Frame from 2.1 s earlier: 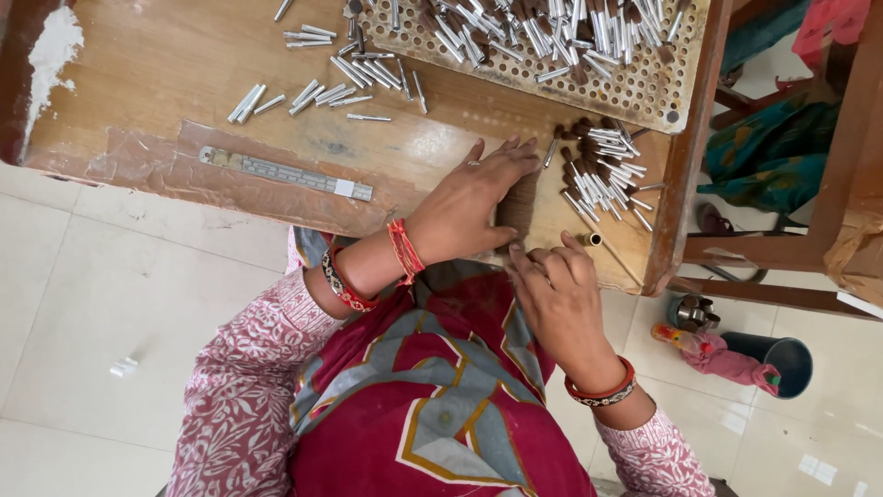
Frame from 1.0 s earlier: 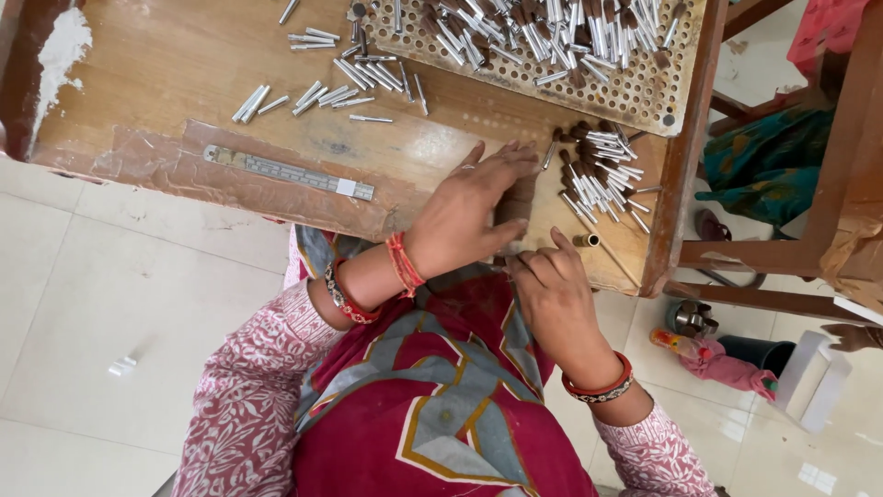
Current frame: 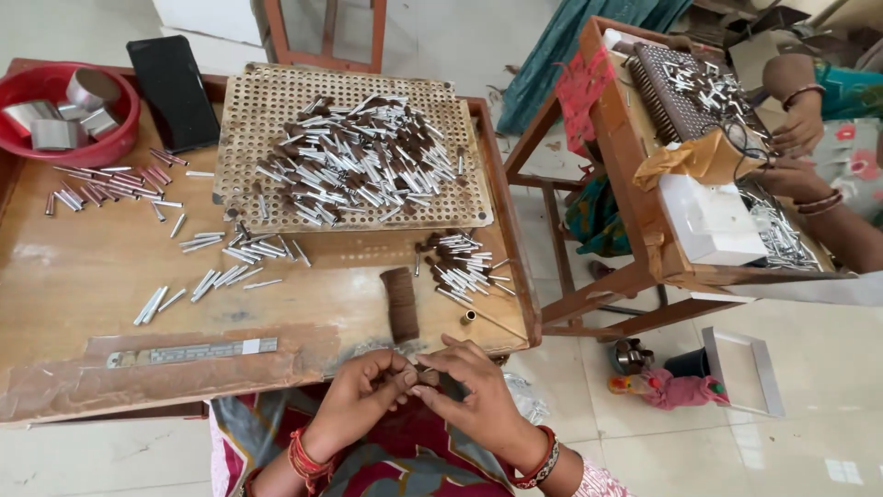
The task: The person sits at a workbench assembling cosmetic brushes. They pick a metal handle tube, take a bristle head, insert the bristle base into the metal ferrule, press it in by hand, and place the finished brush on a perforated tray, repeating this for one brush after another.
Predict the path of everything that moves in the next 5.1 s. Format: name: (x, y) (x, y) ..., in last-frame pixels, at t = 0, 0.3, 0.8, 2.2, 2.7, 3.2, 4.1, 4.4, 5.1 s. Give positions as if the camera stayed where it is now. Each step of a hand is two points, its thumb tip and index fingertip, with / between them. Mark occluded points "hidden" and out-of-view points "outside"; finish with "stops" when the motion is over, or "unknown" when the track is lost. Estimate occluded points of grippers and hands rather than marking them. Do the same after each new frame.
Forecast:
small brass cylindrical mould: (468, 318) (468, 318) (468, 318) (434, 371) (419, 371) (415, 370) (412, 365) (401, 356) (398, 365)
small tuft of brown bristles: (425, 376) (430, 372) (470, 364) (418, 373) (406, 375) hidden hidden hidden hidden
left hand: (411, 376)/(412, 380) (423, 373)/(428, 377) (468, 366)/(467, 373) (419, 381)/(415, 361) (409, 381)/(406, 363) (409, 384)/(402, 360) (392, 371)/(385, 339) (312, 285)/(322, 253) (298, 292)/(303, 279)
right hand: (424, 392)/(422, 359) (434, 384)/(431, 366) (480, 368)/(478, 359) (456, 370)/(451, 363) (433, 374)/(432, 360) (424, 391)/(421, 352) (412, 372)/(413, 353) (399, 363)/(401, 349) (398, 373)/(398, 358)

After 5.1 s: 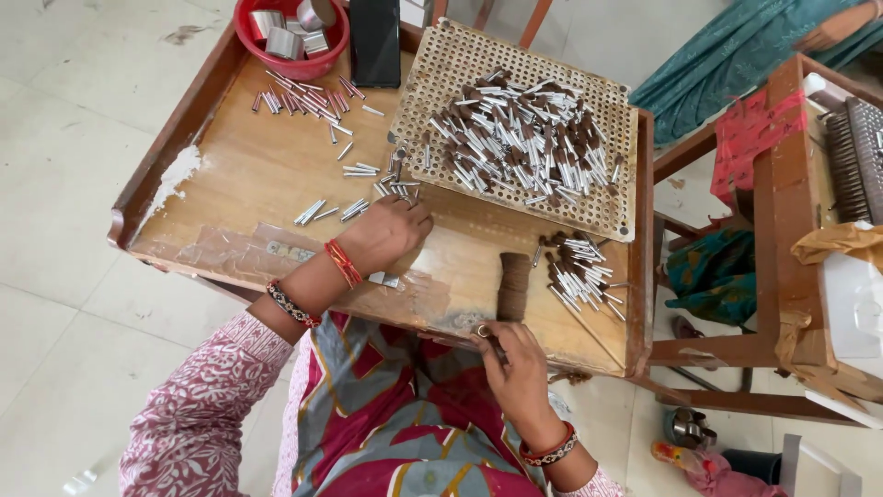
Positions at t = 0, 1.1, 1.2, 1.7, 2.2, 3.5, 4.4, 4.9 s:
left hand: (412, 235)/(420, 226) (480, 345)/(472, 314) (484, 347)/(474, 315) (491, 345)/(481, 315) (494, 344)/(481, 315) (479, 335)/(477, 321) (483, 344)/(477, 320) (480, 346)/(490, 353)
right hand: (480, 339)/(484, 326) (488, 341)/(491, 323) (492, 342)/(496, 323) (495, 342)/(494, 320) (496, 342)/(497, 324) (489, 346)/(497, 325) (510, 327)/(508, 319) (503, 350)/(498, 339)

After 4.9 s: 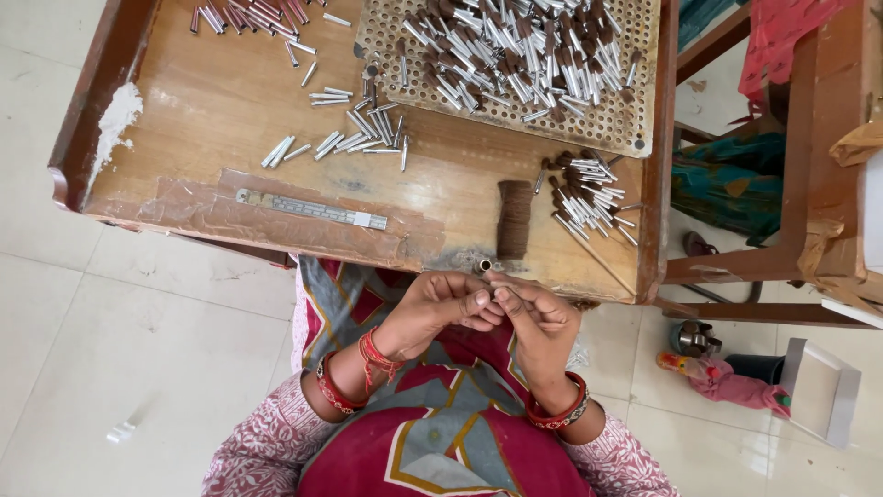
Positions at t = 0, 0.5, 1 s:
small tuft of brown bristles: (491, 290) (494, 290) (493, 315)
left hand: (480, 294)/(491, 300) (475, 293)/(479, 295) (482, 313)/(482, 320)
right hand: (505, 296)/(499, 285) (522, 299)/(516, 288) (494, 331)/(495, 299)

